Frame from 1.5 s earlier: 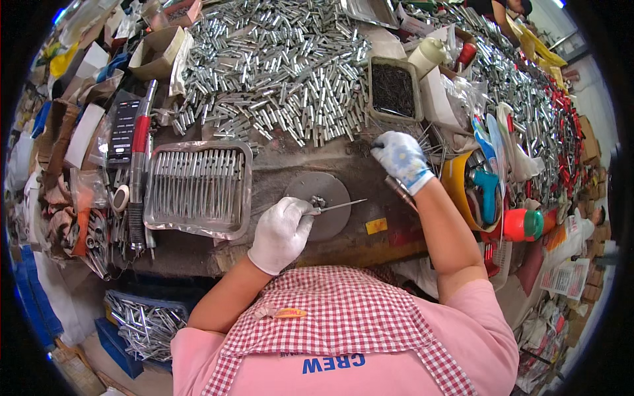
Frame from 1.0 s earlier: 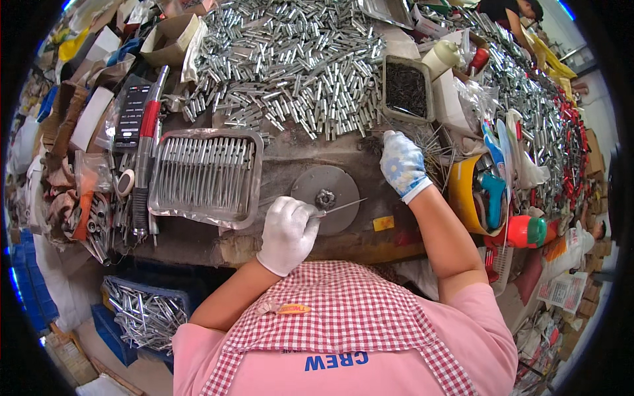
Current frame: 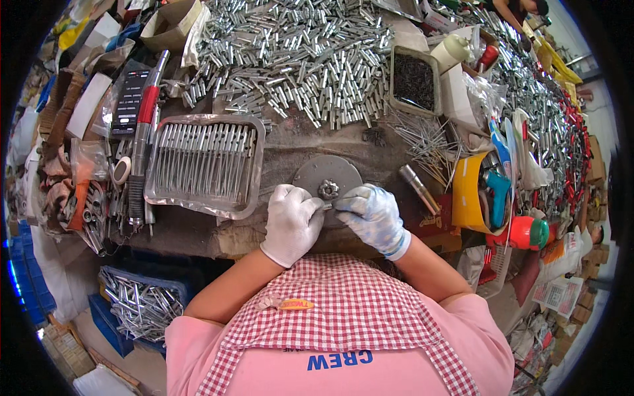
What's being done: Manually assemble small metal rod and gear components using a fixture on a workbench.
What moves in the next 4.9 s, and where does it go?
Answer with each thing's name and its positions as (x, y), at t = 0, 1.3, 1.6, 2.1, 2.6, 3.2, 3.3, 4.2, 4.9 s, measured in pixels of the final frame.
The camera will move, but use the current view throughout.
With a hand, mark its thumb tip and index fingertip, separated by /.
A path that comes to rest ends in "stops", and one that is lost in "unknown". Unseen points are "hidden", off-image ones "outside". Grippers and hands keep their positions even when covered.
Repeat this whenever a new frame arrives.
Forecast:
thick metal hammering bar: (419, 189) (419, 189) (419, 189) (349, 217) (403, 193) (430, 183) stops
thin metal rod with sleeve: (330, 206) (326, 206) (337, 204) (322, 207) (340, 204) (324, 214) (325, 211) (245, 139) (249, 136)
left hand: (318, 210)/(319, 206) (317, 209)/(319, 204) (317, 210)/(318, 204) (319, 212)/(319, 205) (319, 211)/(321, 204) (322, 217)/(322, 217) (323, 219)/(322, 214) (248, 145)/(238, 137) (252, 137)/(247, 129)
right hand: (340, 218)/(339, 209) (335, 217)/(334, 204) (360, 208)/(361, 181) (358, 237)/(356, 196) (397, 210)/(410, 180) (339, 218)/(339, 216) (328, 224)/(327, 215) (409, 135)/(409, 133) (409, 135)/(412, 127)

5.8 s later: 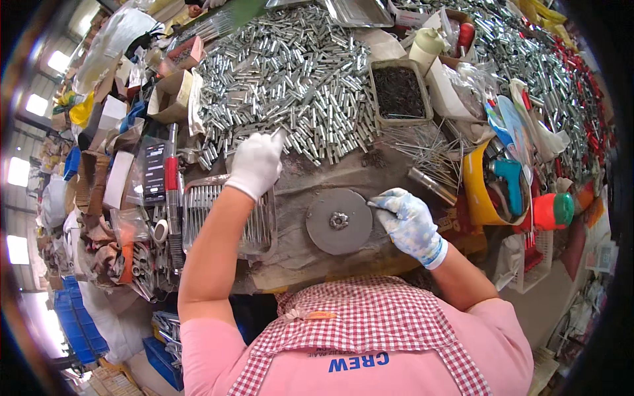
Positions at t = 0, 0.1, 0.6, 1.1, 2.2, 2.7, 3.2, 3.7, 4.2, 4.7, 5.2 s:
thick metal hammering bar: (432, 186) (432, 186) (432, 186) (432, 186) (432, 186) (432, 186) (432, 186) (432, 186) (432, 186) (389, 233) (386, 222)
thin metal rod: (373, 205) (369, 209) (351, 228) (357, 234) (359, 222) (359, 223) (347, 234) (352, 231) (357, 229) stops
short metal sleeve: (277, 134) (272, 135) (328, 228) (343, 238) (336, 236) (337, 236) (340, 237) (340, 234) stops
left hand: (275, 156)/(278, 138) (273, 164)/(271, 141) (324, 233)/(323, 229) (337, 247)/(339, 235) (332, 242)/(330, 238) (332, 241)/(331, 235) (339, 244)/(338, 234) stops
right hand: (379, 211)/(372, 203) (375, 216)/(368, 207) (358, 231)/(353, 222) (366, 236)/(364, 231) (394, 161)/(396, 158) (388, 167)/(390, 162) (355, 242)/(348, 233) (347, 235)/(350, 230) (367, 236)/(363, 209) (396, 246)/(394, 214) (394, 244)/(394, 210)

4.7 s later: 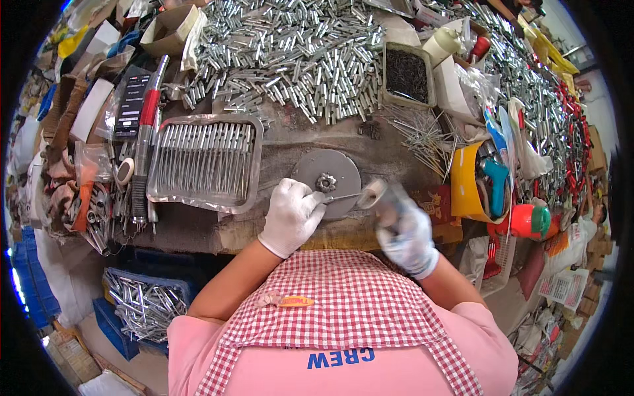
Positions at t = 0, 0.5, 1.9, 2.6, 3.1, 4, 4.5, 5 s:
thick metal hammering bar: (381, 203) (376, 193) (403, 172) stops
short metal sleeve: (325, 200) (326, 198) (158, 134) (164, 135) hidden hidden hidden hidden
thin metal rod: hidden hidden hidden (407, 125) (381, 132) (339, 185) (337, 195) (339, 201)
short metal sleeve: hidden hidden hidden hidden (216, 90) (304, 168) (310, 196) (326, 201)
left hand: (320, 207)/(322, 198) (320, 205)/(321, 198) (157, 141)/(155, 140) (159, 142)/(160, 143) (219, 99)/(212, 89) (304, 174)/(302, 167) (307, 199)/(312, 190) (316, 208)/(321, 197)
right hand: (381, 220)/(387, 185) (378, 218)/(384, 183) (400, 129)/(403, 122) (407, 128)/(408, 120) (391, 142)/(385, 131) (349, 192)/(344, 180) (345, 199)/(341, 192) (347, 201)/(346, 198)

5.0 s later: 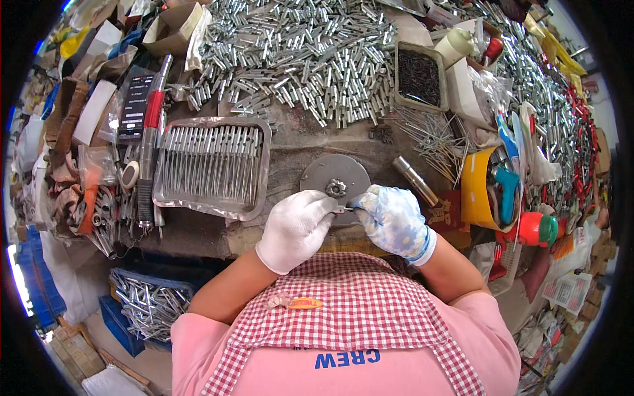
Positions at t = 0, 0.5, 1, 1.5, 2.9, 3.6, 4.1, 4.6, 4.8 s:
thick metal hammering bar: (416, 181) (416, 181) (416, 181) (416, 181) (416, 181) (406, 179) (359, 218) (401, 187) (423, 183)
thin metal rod: (350, 209) (361, 194) (359, 198) (349, 200) (346, 201) (359, 196) (368, 190) (359, 204) (335, 204)
short metal sleeve: (337, 209) (329, 199) (331, 206) (334, 204) (332, 203) (334, 203) (330, 204) (331, 209) (305, 195)
left hand: (326, 216)/(331, 205) (324, 206)/(327, 199) (327, 209)/(328, 204) (329, 208)/(330, 204) (330, 209)/(329, 204) (330, 208)/(330, 202) (329, 208)/(330, 203) (333, 212)/(333, 208) (317, 202)/(314, 190)
right hand: (357, 208)/(357, 206) (377, 145)/(375, 135) (384, 135)/(382, 128) (366, 201)/(361, 191) (348, 218)/(343, 192) (408, 202)/(424, 164) (376, 233)/(372, 197) (378, 208)/(374, 181) (341, 219)/(332, 200)

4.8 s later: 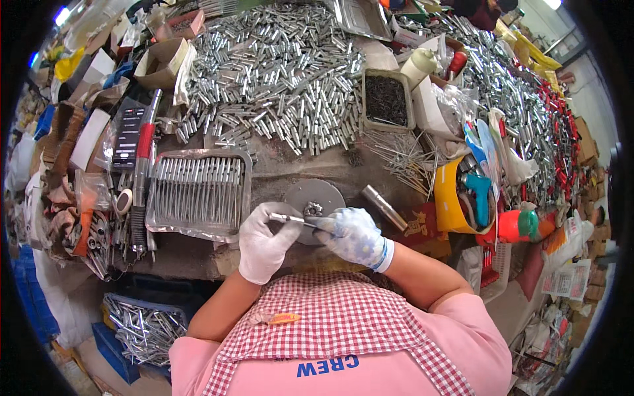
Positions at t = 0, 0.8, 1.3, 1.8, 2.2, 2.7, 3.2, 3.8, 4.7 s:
short metal sleeve: (284, 218) (152, 157) hidden hidden hidden hidden hidden hidden hidden
thin metal rod: hidden (384, 138) (371, 171) (353, 184) (332, 213) (328, 225) (335, 211) (335, 217) (337, 218)
short metal sleeve: hidden hidden hidden hidden (308, 208) (314, 226) (307, 219) (311, 227) (312, 225)
left hand: (295, 223)/(292, 213) (160, 173)/(158, 173) (226, 134)/(220, 128) (222, 135)/(217, 135) (293, 208)/(299, 194) (305, 232)/(310, 219) (303, 226)/(304, 220) (305, 232)/(304, 226) (307, 232)/(308, 225)
right hand: (321, 239)/(311, 221) (385, 144)/(385, 136) (374, 175)/(373, 168) (362, 193)/(358, 182) (344, 217)/(342, 212) (340, 227)/(338, 221) (352, 180)/(352, 165) (351, 185)/(343, 172) (321, 228)/(325, 219)

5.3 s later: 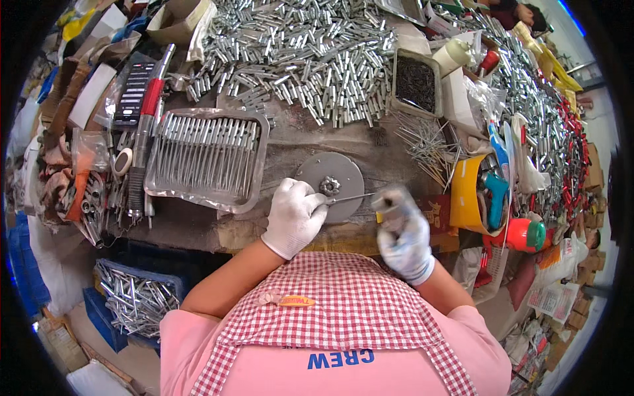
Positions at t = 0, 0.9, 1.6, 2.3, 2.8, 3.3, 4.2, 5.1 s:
thick metal hammering bar: (391, 208) (389, 188) (417, 162) (417, 162) (417, 162) (417, 162) (417, 162) hidden
short metal sleeve: (328, 202) (324, 201) (201, 146) (159, 113) hidden hidden hidden hidden
thin metal rod: hidden hidden hidden (420, 134) (397, 161) (349, 188) (345, 204) (353, 188)
short metal sleeve: hidden hidden hidden hidden hidden (283, 129) (331, 203) (320, 197)
left hand: (321, 205)/(322, 200) (320, 205)/(322, 200) (206, 159)/(202, 142) (171, 133)/(166, 133) (244, 97)/(240, 91) (286, 139)/(287, 114) (322, 209)/(327, 199) (317, 204)/(317, 197)
right hand: (378, 221)/(387, 182) (389, 212)/(397, 178) (421, 144)/(420, 140) (423, 134)/(417, 130) (399, 169)/(394, 156) (356, 197)/(352, 185) (357, 207)/(353, 201) (380, 134)/(384, 134)

